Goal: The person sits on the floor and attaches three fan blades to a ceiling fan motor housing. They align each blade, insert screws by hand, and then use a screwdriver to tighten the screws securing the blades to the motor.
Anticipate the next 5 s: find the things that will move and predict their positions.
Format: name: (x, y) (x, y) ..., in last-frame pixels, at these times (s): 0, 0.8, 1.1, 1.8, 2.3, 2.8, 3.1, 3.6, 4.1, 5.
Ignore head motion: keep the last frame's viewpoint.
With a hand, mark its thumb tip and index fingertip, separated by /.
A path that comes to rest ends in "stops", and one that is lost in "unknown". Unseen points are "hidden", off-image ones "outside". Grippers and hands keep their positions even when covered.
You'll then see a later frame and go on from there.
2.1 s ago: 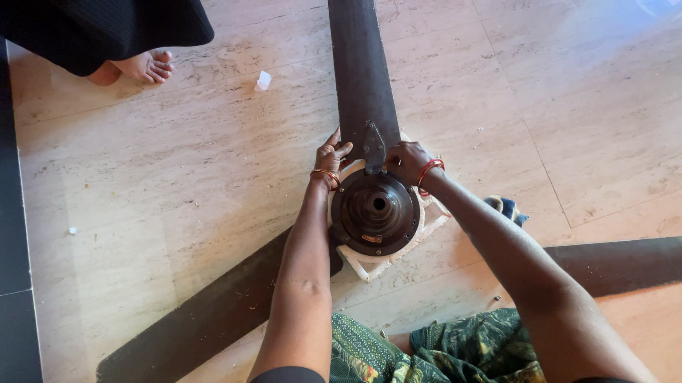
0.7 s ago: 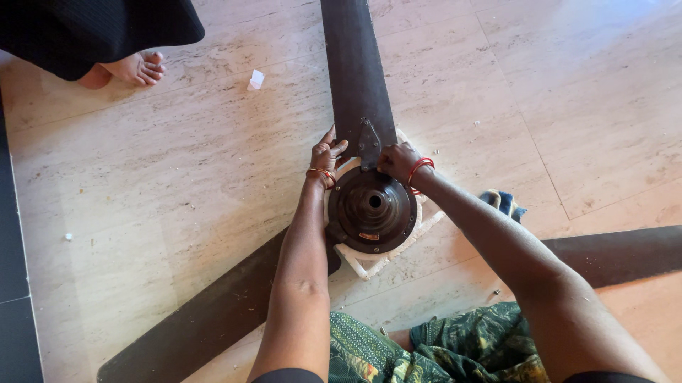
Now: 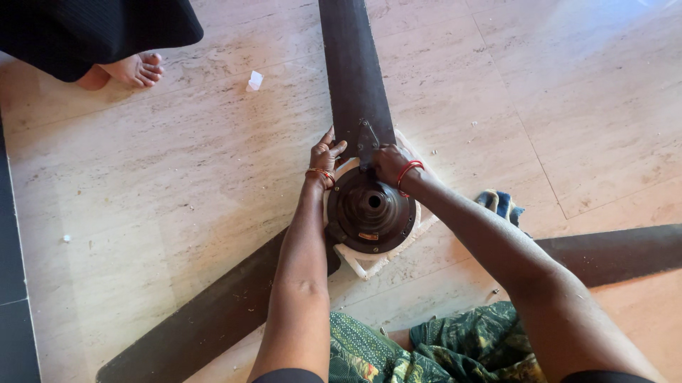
right hand: (378, 166)/(377, 166) (370, 166)/(384, 162) (375, 166)/(378, 162) (376, 169)/(375, 163) (368, 166)/(373, 155) (372, 168)/(379, 165) (372, 164)/(387, 164) (371, 168)/(382, 164) (361, 171)/(362, 165) (507, 230)/(507, 223)

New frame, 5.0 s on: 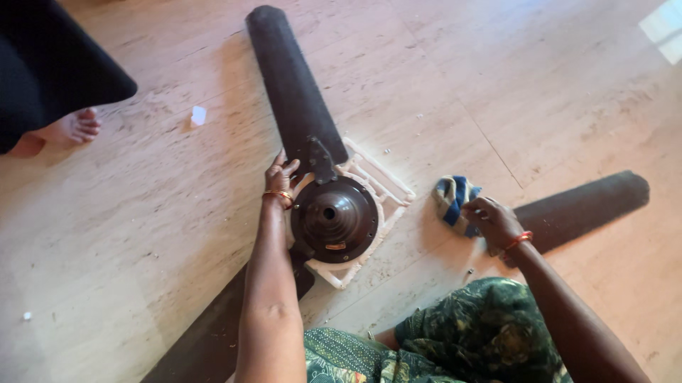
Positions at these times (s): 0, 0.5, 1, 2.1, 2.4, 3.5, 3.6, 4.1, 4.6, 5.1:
dark brown fan blade: (575, 211) (575, 211) (575, 211) (575, 211) (575, 211) (575, 211) (575, 211) (575, 211) (587, 196) (594, 179)
left hand: (298, 162)/(286, 146) (298, 167)/(291, 150) (267, 243)/(255, 230) (424, 319)/(414, 300) (482, 329)/(469, 313) (472, 274)/(471, 268) (478, 277)/(477, 270) (457, 273)/(449, 262) (452, 266)/(440, 257) (450, 267)/(440, 258)
right hand: (465, 213)/(465, 207) (515, 244)/(519, 242) (506, 245)/(503, 240) (501, 303)/(494, 278) (498, 301)/(484, 269) (493, 294)/(483, 257) (492, 291)/(484, 256) (518, 270)/(512, 252) (532, 247)/(540, 230) (544, 228)/(541, 220)

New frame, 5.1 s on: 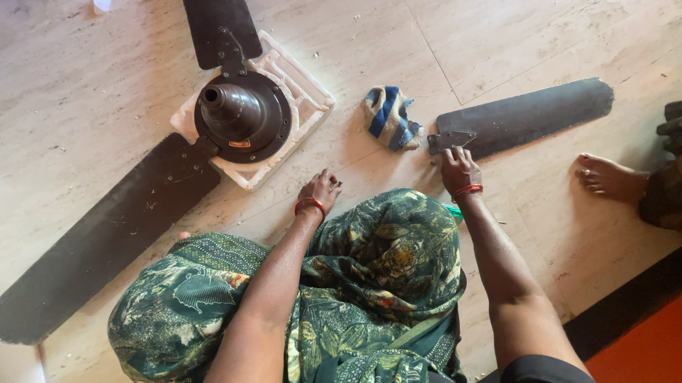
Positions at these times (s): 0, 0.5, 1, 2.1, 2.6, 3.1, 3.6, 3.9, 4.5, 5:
dark brown fan blade: (522, 117) (515, 124) (515, 124) (515, 124) (515, 124) (518, 119) (521, 130) (464, 151) (374, 175) (370, 172)
blue and white striped cloth: (391, 118) (391, 118) (391, 118) (468, 247) (458, 314) stops
left hand: (340, 189)/(332, 180) (344, 190)/(337, 179) (336, 173)/(338, 173) (273, 209)/(280, 196) (277, 203)/(283, 194) (266, 201)/(271, 190) (266, 201)/(271, 191) (273, 197)/(275, 190) (278, 192)/(286, 203) (271, 188)/(278, 201)
right hand: (448, 161)/(446, 153) (427, 167)/(425, 165) (356, 179)/(350, 173) (463, 258)/(467, 252) (452, 227)/(470, 214) (424, 169)/(439, 145) (435, 163)/(425, 142) (375, 184)/(369, 157) (276, 204)/(266, 172) (338, 212)/(328, 139)

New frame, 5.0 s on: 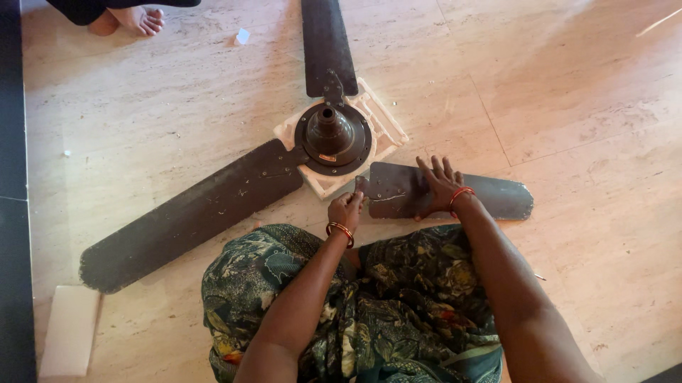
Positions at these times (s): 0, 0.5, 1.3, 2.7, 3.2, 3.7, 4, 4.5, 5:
dark brown fan blade: (448, 194) (447, 194) (460, 205) (463, 201) (463, 201) (461, 195) (456, 192) (455, 182) (465, 187)
left hand: (360, 192)/(362, 206) (354, 186)/(362, 193) (361, 199)/(363, 187) (364, 177)/(373, 169) (366, 181)/(374, 176) (384, 178)/(384, 183) (385, 175)/(388, 177) (383, 171)/(390, 178) (379, 169)/(387, 177)
right hand: (417, 223)/(418, 159) (421, 224)/(417, 162) (422, 224)/(428, 162) (395, 188)/(391, 167) (386, 197)/(384, 185) (406, 151)/(410, 145) (408, 149)/(414, 145) (408, 143)/(414, 138) (407, 144)/(412, 138)

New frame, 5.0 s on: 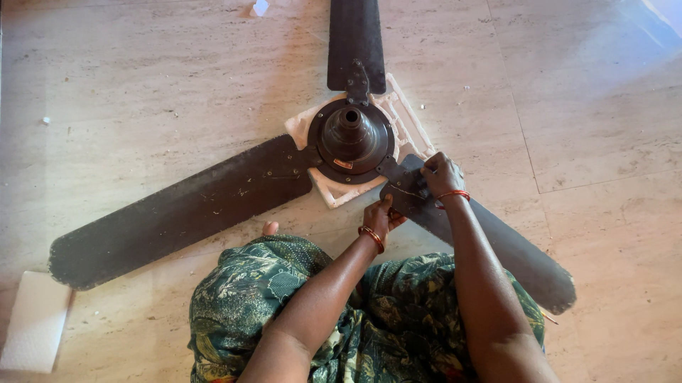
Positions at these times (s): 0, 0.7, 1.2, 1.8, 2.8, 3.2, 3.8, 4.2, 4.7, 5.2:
dark brown fan blade: (480, 232) (491, 237) stops
right hand: (423, 171)/(430, 165) (393, 158)/(393, 152) (390, 157)/(391, 153) (392, 159)/(389, 154) (388, 161)/(389, 151) (387, 159)/(391, 147) (389, 159)/(389, 149) stops

